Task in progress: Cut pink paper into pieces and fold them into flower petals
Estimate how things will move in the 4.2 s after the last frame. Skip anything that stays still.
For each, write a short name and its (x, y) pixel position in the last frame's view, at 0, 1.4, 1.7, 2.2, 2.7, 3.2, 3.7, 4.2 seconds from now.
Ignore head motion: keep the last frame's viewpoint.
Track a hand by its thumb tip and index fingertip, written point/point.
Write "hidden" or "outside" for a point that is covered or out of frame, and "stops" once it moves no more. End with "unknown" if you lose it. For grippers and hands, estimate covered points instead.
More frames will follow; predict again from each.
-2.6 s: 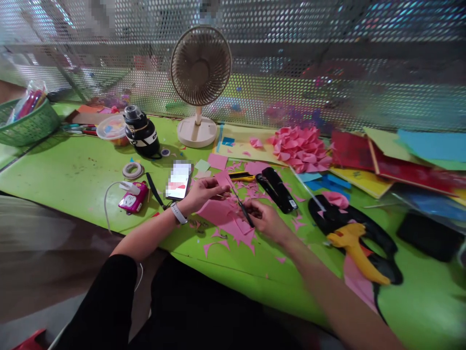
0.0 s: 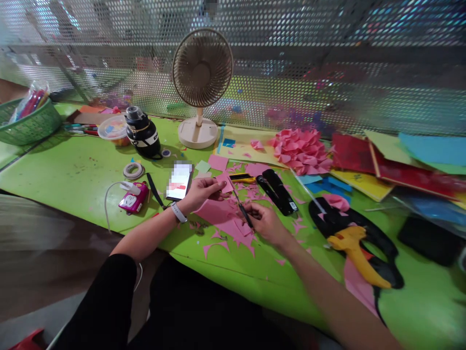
black-handled scissors: (242, 209) (244, 209) (243, 209) (243, 209) (260, 196) (261, 200) stops
small pink paper piece: (224, 183) (226, 187) (225, 189) (227, 191) (220, 193) hidden hidden hidden
left hand: (227, 183)/(220, 189) (228, 187)/(227, 189) (228, 187)/(230, 180) (227, 186)/(229, 184) (227, 186)/(225, 184) (218, 188)/(220, 186) (206, 171)/(208, 168) (208, 173)/(210, 170)
right hand: (236, 215)/(241, 217) (237, 215)/(242, 217) (236, 215)/(241, 217) (236, 215)/(242, 217) (257, 202)/(262, 202) (261, 206)/(270, 207) (267, 213)/(274, 214) (260, 215)/(259, 218)

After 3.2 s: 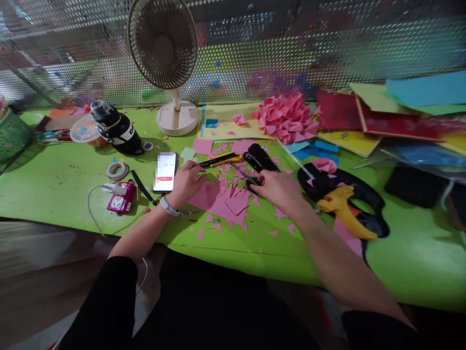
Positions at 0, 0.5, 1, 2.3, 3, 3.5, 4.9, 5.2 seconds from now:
left hand: (204, 175)/(205, 172) (188, 160)/(189, 156) (191, 162)/(193, 158) (202, 173)/(205, 171) (203, 175)/(206, 170) (210, 173)/(213, 175) (211, 174)/(220, 174) (215, 180)/(220, 179)
right hand: (249, 185)/(258, 184) (255, 191)/(262, 190) (247, 195)/(247, 198) unknown

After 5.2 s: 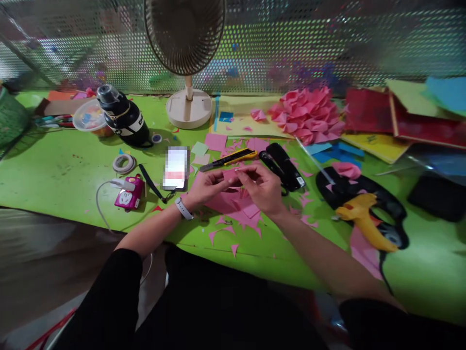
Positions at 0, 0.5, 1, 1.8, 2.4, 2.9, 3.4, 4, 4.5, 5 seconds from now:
small pink paper piece: (231, 176) (234, 177) (234, 178) (235, 178) (236, 179) (237, 178) (238, 170) (235, 179) (237, 183) (236, 184)
left hand: (234, 181)/(237, 179) (237, 180)/(239, 179) (238, 181)/(240, 182) (239, 181)/(236, 186) (237, 180)/(230, 183) (236, 178)/(230, 182) (228, 167)/(228, 169) (232, 177)/(228, 178) (236, 181)/(231, 183) (237, 184)/(233, 185)
right hand: (236, 175)/(237, 174) (243, 176)/(244, 172) (244, 177)/(243, 176) (239, 179)/(242, 184) (238, 180)/(240, 182) (244, 176)/(246, 179) (240, 179)/(242, 186) (239, 189)/(235, 184) (240, 192)/(237, 190) (240, 192)/(238, 190)

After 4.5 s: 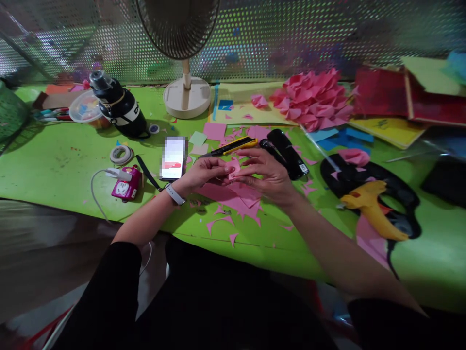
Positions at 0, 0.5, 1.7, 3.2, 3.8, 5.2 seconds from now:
small pink paper piece: (234, 170) (233, 171) (236, 168) (234, 172) (233, 171) (208, 143)
left hand: (233, 168)/(228, 171) (234, 171)/(230, 173) (237, 174)/(240, 170) (238, 180)/(233, 187) (234, 177)/(231, 181) (206, 138)/(205, 141)
right hand: (236, 179)/(233, 177) (237, 178)/(235, 177) (238, 167)/(239, 167) (236, 170)/(243, 183) (236, 171)/(243, 182) (273, 186)/(278, 180)

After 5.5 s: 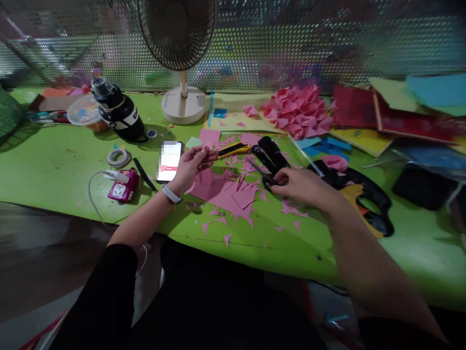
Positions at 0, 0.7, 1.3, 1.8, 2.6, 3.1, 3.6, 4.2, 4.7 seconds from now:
black-handled scissors: (254, 179) (239, 183) (238, 187) (238, 186) (240, 184) (242, 183) (243, 184) (243, 186) (243, 188)
small pink paper piece: (209, 154) (217, 156) (220, 162) (219, 162) (222, 164) (222, 165) (222, 166) (220, 172) (218, 175)
left hand: (209, 149)/(207, 151) (217, 158)/(215, 161) (221, 161)/(218, 165) (220, 161)/(217, 165) (222, 160)/(220, 165) (223, 162)/(221, 166) (224, 164)/(221, 169) (222, 170)/(220, 173) (219, 172)/(218, 173)

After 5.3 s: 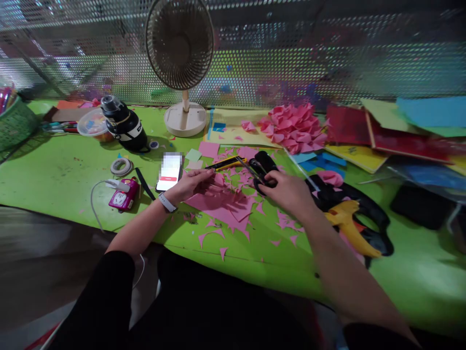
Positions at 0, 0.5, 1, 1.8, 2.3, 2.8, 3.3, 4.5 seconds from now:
small pink paper piece: (217, 179) (218, 181) (194, 155) (192, 151) (200, 161) (197, 155) (224, 189) hidden
pink paper square: (240, 208) (240, 208) (240, 208) (240, 208) (241, 209) (239, 200) (215, 151) (221, 143)
left hand: (214, 174)/(216, 179) (218, 179)/(216, 175) (194, 152)/(192, 148) (194, 153)/(190, 148) (204, 161)/(201, 159) (198, 157)/(194, 155) (225, 187)/(224, 192) (216, 187)/(206, 196)
right hand: (255, 186)/(263, 186) (258, 188)/(264, 187) (261, 175)/(263, 179) (244, 168)/(243, 172) (240, 220)/(244, 223) (238, 207)/(241, 211) (211, 152)/(220, 144) (228, 141)/(228, 144)

